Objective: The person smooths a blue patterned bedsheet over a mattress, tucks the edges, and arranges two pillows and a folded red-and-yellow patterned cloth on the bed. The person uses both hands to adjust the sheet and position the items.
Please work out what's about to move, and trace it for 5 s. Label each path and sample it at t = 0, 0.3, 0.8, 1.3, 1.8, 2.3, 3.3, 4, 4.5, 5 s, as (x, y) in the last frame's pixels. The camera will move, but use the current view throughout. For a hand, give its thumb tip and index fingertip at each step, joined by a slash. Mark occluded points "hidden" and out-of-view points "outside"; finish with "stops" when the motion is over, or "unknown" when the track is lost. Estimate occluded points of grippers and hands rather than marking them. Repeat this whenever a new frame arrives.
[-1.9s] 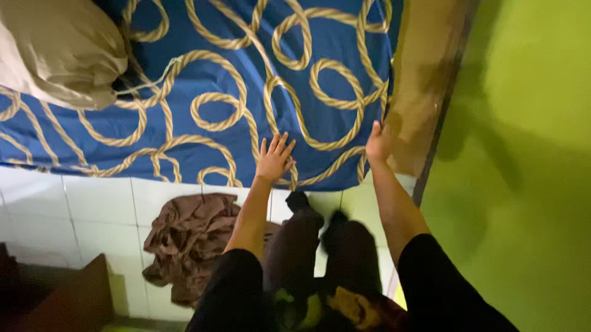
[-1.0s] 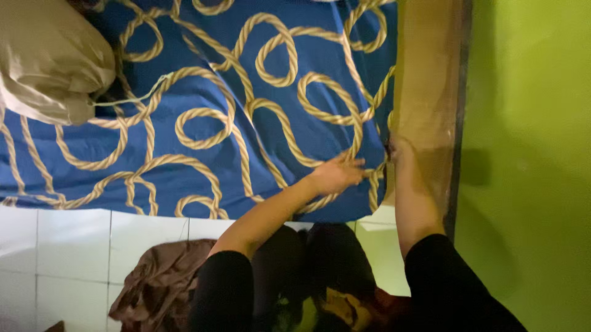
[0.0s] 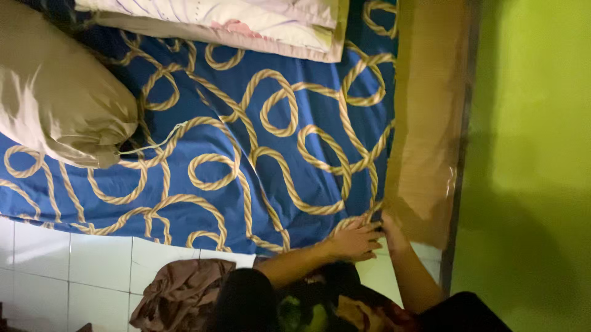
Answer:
blue rope-patterned bedsheet: (235, 143) (228, 158) (217, 197) (224, 204) (219, 218) (219, 205) (223, 202) (191, 183) (188, 172) (173, 178)
long beige bolster pillow: (55, 88) (55, 88) (55, 88) (55, 88) (55, 88) (55, 88) (55, 88) (55, 88) (55, 88) (85, 113)
left hand: (376, 258)/(383, 245) (304, 228)/(298, 203) (250, 216)/(248, 211) (255, 258)/(259, 254) (259, 252)/(259, 244) (260, 236)/(259, 232) (257, 224)/(242, 208) (151, 213)/(151, 214) (103, 196)/(102, 198) (121, 187)/(100, 180)
right hand: (382, 200)/(387, 199) (355, 226)/(372, 211) (303, 222)/(303, 223) (361, 242)/(358, 238) (370, 244)/(371, 243) (338, 249)/(341, 250) (346, 226)/(357, 209) (199, 237)/(198, 233) (126, 181)/(125, 148) (141, 121)/(121, 105)

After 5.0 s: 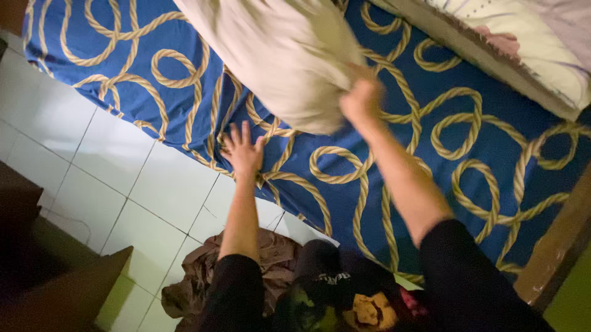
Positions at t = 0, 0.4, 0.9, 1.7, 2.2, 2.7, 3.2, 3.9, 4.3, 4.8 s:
blue rope-patterned bedsheet: (342, 157) (329, 163) (262, 126) (287, 121) (287, 121) (287, 121) (254, 147) outside outside (208, 64)
long beige bolster pillow: (277, 51) (335, 55) (321, 50) (312, 38) (276, 64) (303, 85) (304, 87) (289, 79) (347, 61) (423, 78)
left hand: (264, 138)/(246, 121) (297, 124)/(284, 106) (222, 100)/(206, 92) (250, 38)/(238, 45) (224, 75)/(224, 72) (168, 83)/(160, 76) (208, 97)/(207, 88) (192, 46)/(163, 56) (233, 42)/(232, 25) (216, 51)/(210, 42)
right hand: (351, 89)/(348, 66) (471, 141)/(500, 119) (294, 170)/(294, 148) (383, 126)/(420, 103) (391, 146)/(405, 137) (475, 136)/(479, 137) (274, 189)/(271, 182) (340, 127)/(331, 88) (428, 146)/(432, 115) (338, 105)/(346, 88)

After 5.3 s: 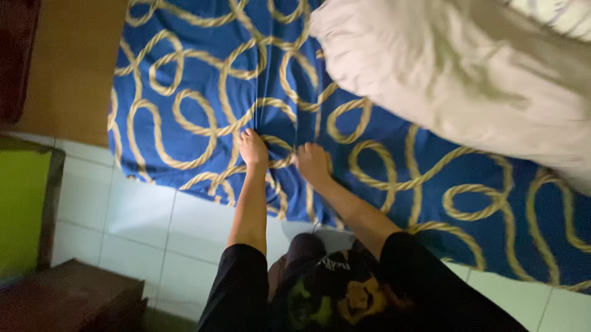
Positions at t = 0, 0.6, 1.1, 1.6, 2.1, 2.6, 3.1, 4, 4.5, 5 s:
blue rope-patterned bedsheet: (295, 129) (289, 135) (273, 118) (239, 115) (241, 79) (230, 83) (220, 105) (232, 94) (207, 102) (203, 130)
left hand: (252, 135)/(246, 132) (212, 150)/(208, 150) (192, 144)/(180, 140) (161, 144)/(140, 136) (150, 147)/(128, 149) (155, 150)/(132, 150) (130, 152)/(133, 152) (130, 167)/(130, 164) (154, 172)/(160, 167) (170, 163)/(172, 158)
right hand: (294, 159)/(301, 154) (268, 203)/(270, 197) (238, 172)/(237, 156) (196, 171)/(197, 145) (199, 178)/(196, 147) (194, 178)/(197, 147) (162, 171)/(162, 170) (153, 180)/(143, 169) (143, 185)/(127, 169) (136, 175)/(131, 168)

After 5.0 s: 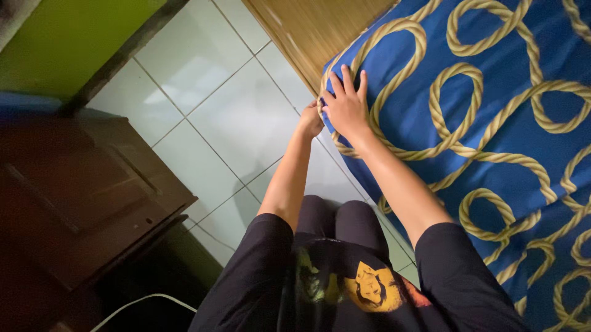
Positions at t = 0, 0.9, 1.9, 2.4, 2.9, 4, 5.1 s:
blue rope-patterned bedsheet: (480, 138) (491, 125) (560, 149) (576, 145) (479, 142) stops
left hand: (327, 100)/(330, 96) (321, 89)/(321, 81) (342, 62)/(336, 55) (381, 75)/(380, 49) (435, 84)/(446, 39) unknown
right hand: (324, 107)/(325, 94) (336, 130)/(345, 97) (447, 135)/(460, 108) (443, 147)/(473, 119) (477, 133)/(510, 121) outside unknown

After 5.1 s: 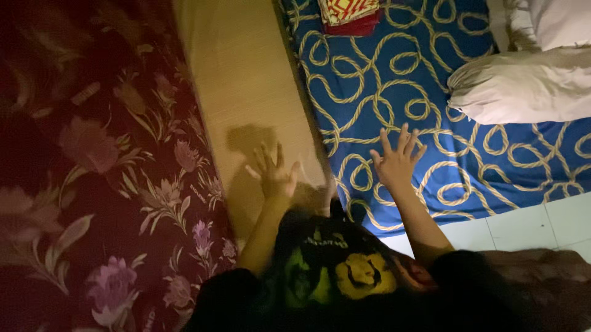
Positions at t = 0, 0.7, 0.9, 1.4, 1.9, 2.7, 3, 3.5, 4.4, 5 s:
folded red-and-yellow cloth stack: (351, 11) (351, 11) (351, 11) (351, 11) (348, 10) (353, 18) (361, 28) (400, 52) (552, 106) outside
left hand: (298, 165)/(279, 143) (289, 38)/(285, 4) (304, 14)/outside outside (328, 16)/(313, 22) (331, 18)/(332, 14) (338, 24)/(341, 20) (375, 56)/(377, 51) (533, 112)/(528, 99) outside
right hand: (371, 151)/(382, 130) (346, 66)/(364, 53) (346, 45)/(364, 32) outside (360, 6)/(383, 13) (365, 25)/(369, 28) (372, 34)/(377, 34) (414, 55)/(421, 55) (579, 120)/(577, 121) outside

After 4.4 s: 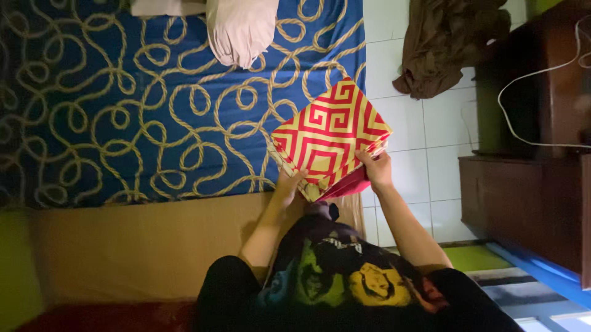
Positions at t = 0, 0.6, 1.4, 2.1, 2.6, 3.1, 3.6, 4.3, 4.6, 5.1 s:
folded red-and-yellow cloth stack: (330, 140) (439, 70) (450, 4) (396, 70) (373, 150) (374, 110) (371, 100) (359, 103) (360, 102) (359, 99)
left hand: (305, 175)/(296, 155) (411, 110)/(401, 100) (422, 53)/(402, 42) (339, 111)/(323, 105) (322, 179)/(306, 163) (347, 139)/(322, 134) (350, 133)/(336, 122) (350, 124)/(335, 121) (350, 124)/(336, 120) (344, 116)/(329, 111)
right hand: (356, 154)/(360, 149) (474, 84)/(473, 76) outside (444, 47)/(426, 22) (412, 136)/(401, 110) (408, 90)/(394, 71) (399, 83)/(386, 69) (378, 87)/(374, 72) (376, 85)/(372, 70) (369, 67)/(373, 40)

